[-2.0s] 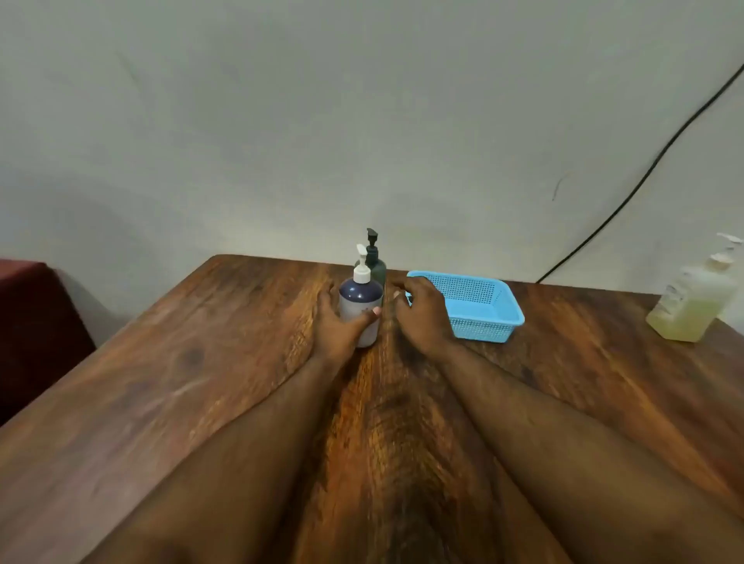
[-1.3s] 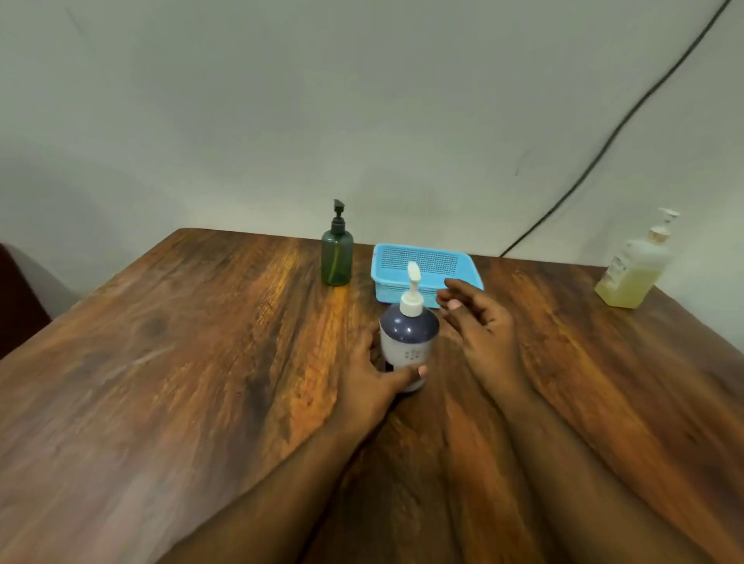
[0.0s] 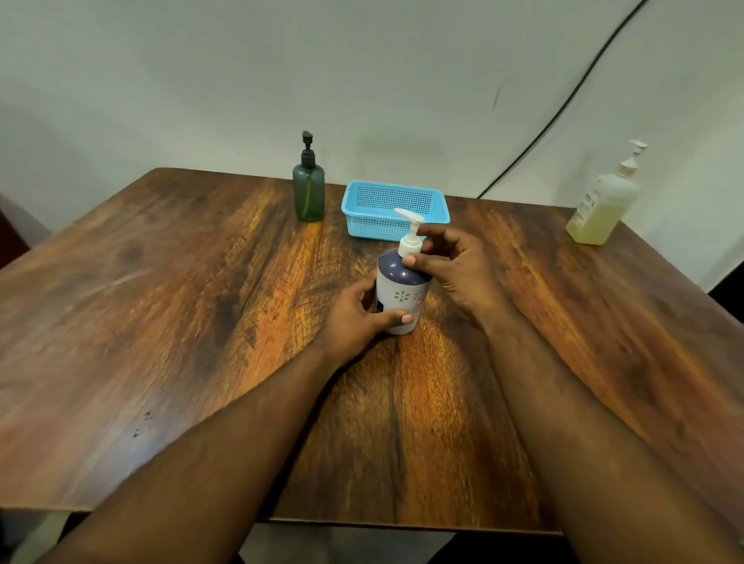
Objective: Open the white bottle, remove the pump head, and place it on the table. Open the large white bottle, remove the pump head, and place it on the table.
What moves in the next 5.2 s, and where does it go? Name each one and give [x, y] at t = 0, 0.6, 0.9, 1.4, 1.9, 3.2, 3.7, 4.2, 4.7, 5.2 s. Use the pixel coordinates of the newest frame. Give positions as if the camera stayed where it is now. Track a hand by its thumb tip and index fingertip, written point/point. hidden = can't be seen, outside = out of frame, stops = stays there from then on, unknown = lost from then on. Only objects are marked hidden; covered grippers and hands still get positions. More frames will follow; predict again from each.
small white pump head: [410, 242] [408, 243] [406, 237] [405, 241] [403, 238] [457, 177] [520, 170] [451, 260] [330, 304] [329, 313]
left hand: [408, 319]/[395, 280] [404, 319]/[394, 277] [396, 316]/[392, 275] [396, 317]/[389, 274] [395, 315]/[389, 270] [395, 318]/[389, 269] [399, 316]/[391, 262] [391, 314]/[378, 254] [279, 293]/[290, 269] [289, 293]/[302, 280]
right hand: [404, 261]/[414, 229] [412, 253]/[420, 229] [389, 242]/[413, 223] [392, 251]/[413, 222] [400, 241]/[413, 215] [461, 169]/[463, 153] [524, 163]/[532, 148] [451, 277]/[451, 252] [338, 330]/[327, 311] [338, 330]/[324, 313]

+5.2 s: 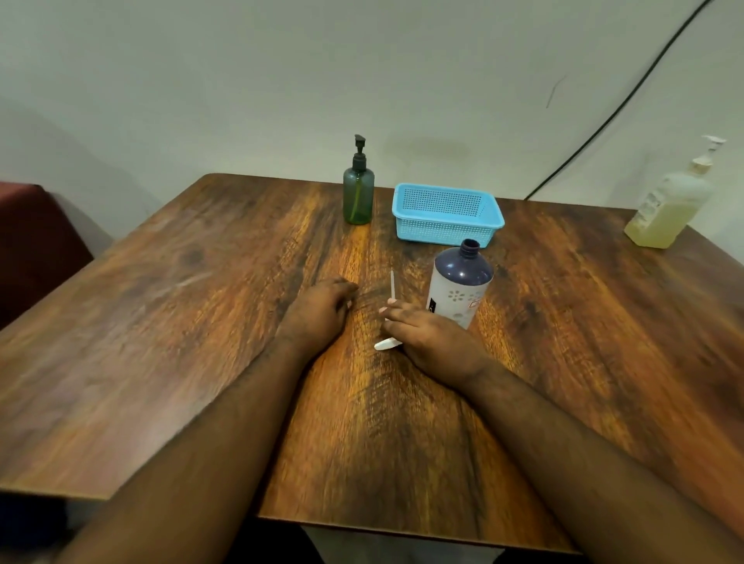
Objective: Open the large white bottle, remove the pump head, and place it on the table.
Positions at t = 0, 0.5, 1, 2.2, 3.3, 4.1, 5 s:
large translucent white bottle: [666, 210] [666, 210] [666, 210] [666, 210] [650, 251] [560, 313] [550, 308]
white pump head with cream collar: [700, 164] [700, 164] [700, 164] [700, 164] [685, 193] [595, 253] [584, 249]
left hand: [346, 297]/[358, 284] [440, 319]/[447, 299] [576, 320]/[565, 304] [594, 306]/[592, 253] [601, 297]/[584, 254] [567, 363]/[542, 278] [539, 357]/[531, 279]
right hand: [398, 336]/[384, 318] [475, 370]/[460, 353] [639, 320]/[633, 314] [629, 241]/[651, 231] [636, 259]/[674, 245] [577, 315]/[606, 274] [589, 253]/[594, 217]

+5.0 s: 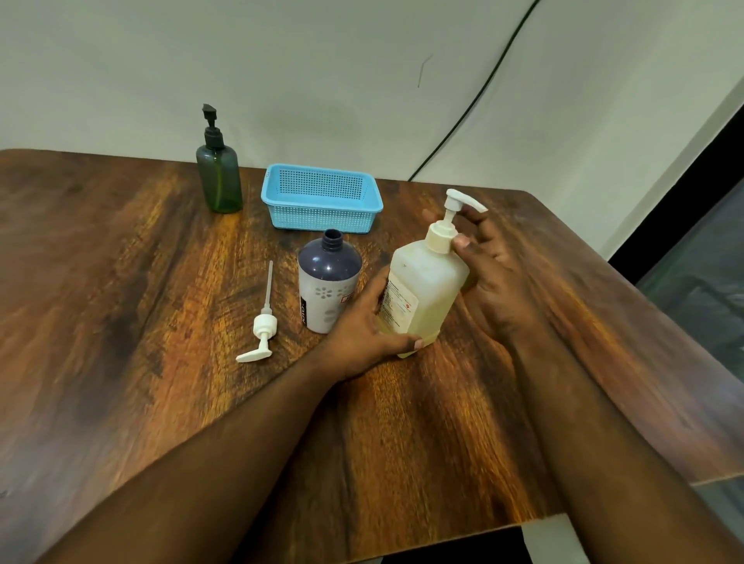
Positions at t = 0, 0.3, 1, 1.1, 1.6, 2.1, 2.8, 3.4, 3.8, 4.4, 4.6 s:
white pump head with cream collar: [441, 235] [440, 236] [450, 210] [452, 198] [495, 171] [511, 144] [550, 122] [524, 113] [610, 78] [580, 177] [510, 263]
right hand: [446, 238]/[449, 202] [440, 252]/[445, 210] [440, 218]/[446, 175] [445, 207]/[449, 161] [478, 174]/[487, 148] [500, 149]/[509, 112] [534, 127]/[546, 93] [511, 122]/[520, 82] [599, 78]/[612, 43] [555, 199]/[590, 158] [496, 276]/[504, 258]

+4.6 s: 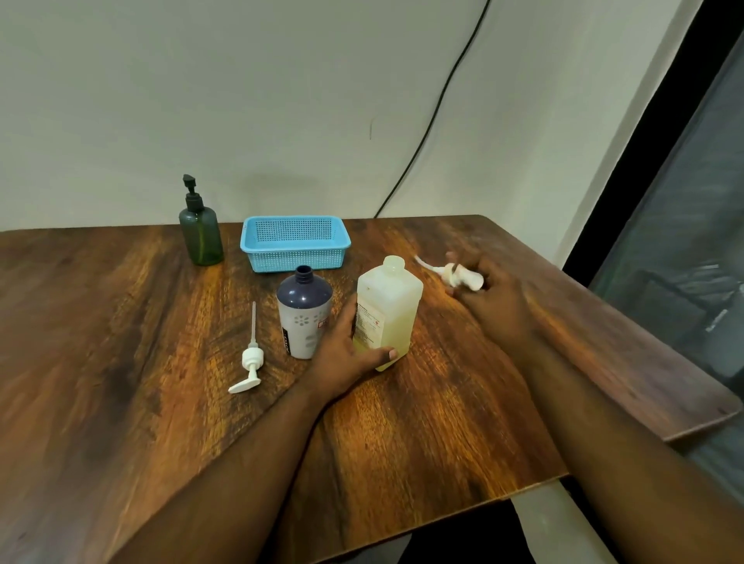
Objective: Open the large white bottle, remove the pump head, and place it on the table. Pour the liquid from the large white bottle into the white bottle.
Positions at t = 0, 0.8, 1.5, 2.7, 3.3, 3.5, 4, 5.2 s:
large translucent white bottle: [386, 313] [387, 312] [386, 314] [364, 292] [366, 276] [368, 273] [363, 268] [368, 264]
white pump head with cream collar: [453, 274] [428, 306] hidden hidden [417, 306] stops
left hand: [398, 352]/[371, 288] [395, 352]/[369, 291] [398, 352]/[365, 286] [323, 306]/[287, 273] [317, 307]/[296, 270] stops
right hand: [447, 288]/[450, 272] [422, 332]/[422, 312] [403, 288]/[422, 260] [350, 308]/[368, 248] [360, 290]/[350, 225] [356, 288]/[339, 228] [351, 286]/[321, 229] [357, 279]/[321, 220]

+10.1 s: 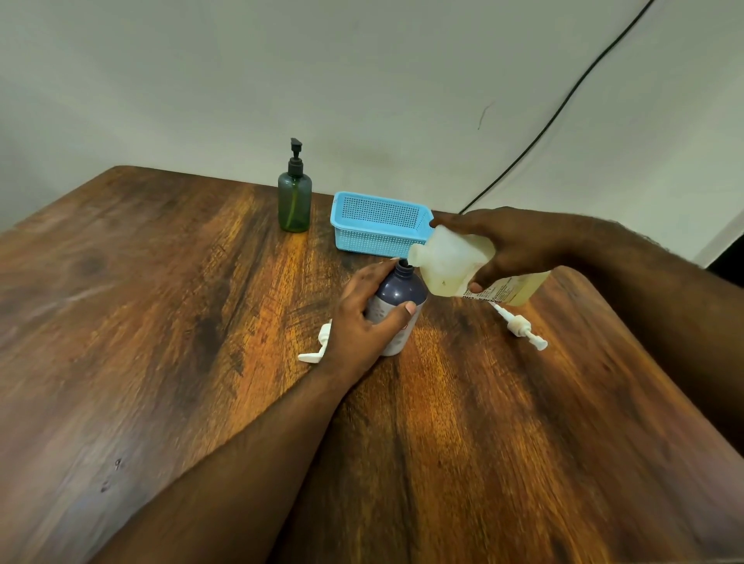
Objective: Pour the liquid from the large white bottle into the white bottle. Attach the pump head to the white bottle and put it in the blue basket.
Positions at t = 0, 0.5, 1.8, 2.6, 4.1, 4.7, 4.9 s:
small white pump head: [324, 334] [324, 334] hidden hidden [321, 273] [387, 151] [400, 175]
large translucent white bottle: [475, 266] [475, 265] [475, 291] [480, 300] [482, 294] stops
left hand: [410, 303]/[397, 258] [410, 303]/[396, 256] [410, 303]/[396, 257] [412, 304]/[397, 257] [319, 283]/[315, 254] [382, 162]/[382, 151] [394, 181]/[388, 169]
right hand: [463, 279]/[430, 213] [461, 279]/[427, 213] [462, 303]/[455, 235] [477, 312]/[487, 262] [386, 356]/[385, 332] [434, 305]/[443, 279] [439, 310]/[449, 286]

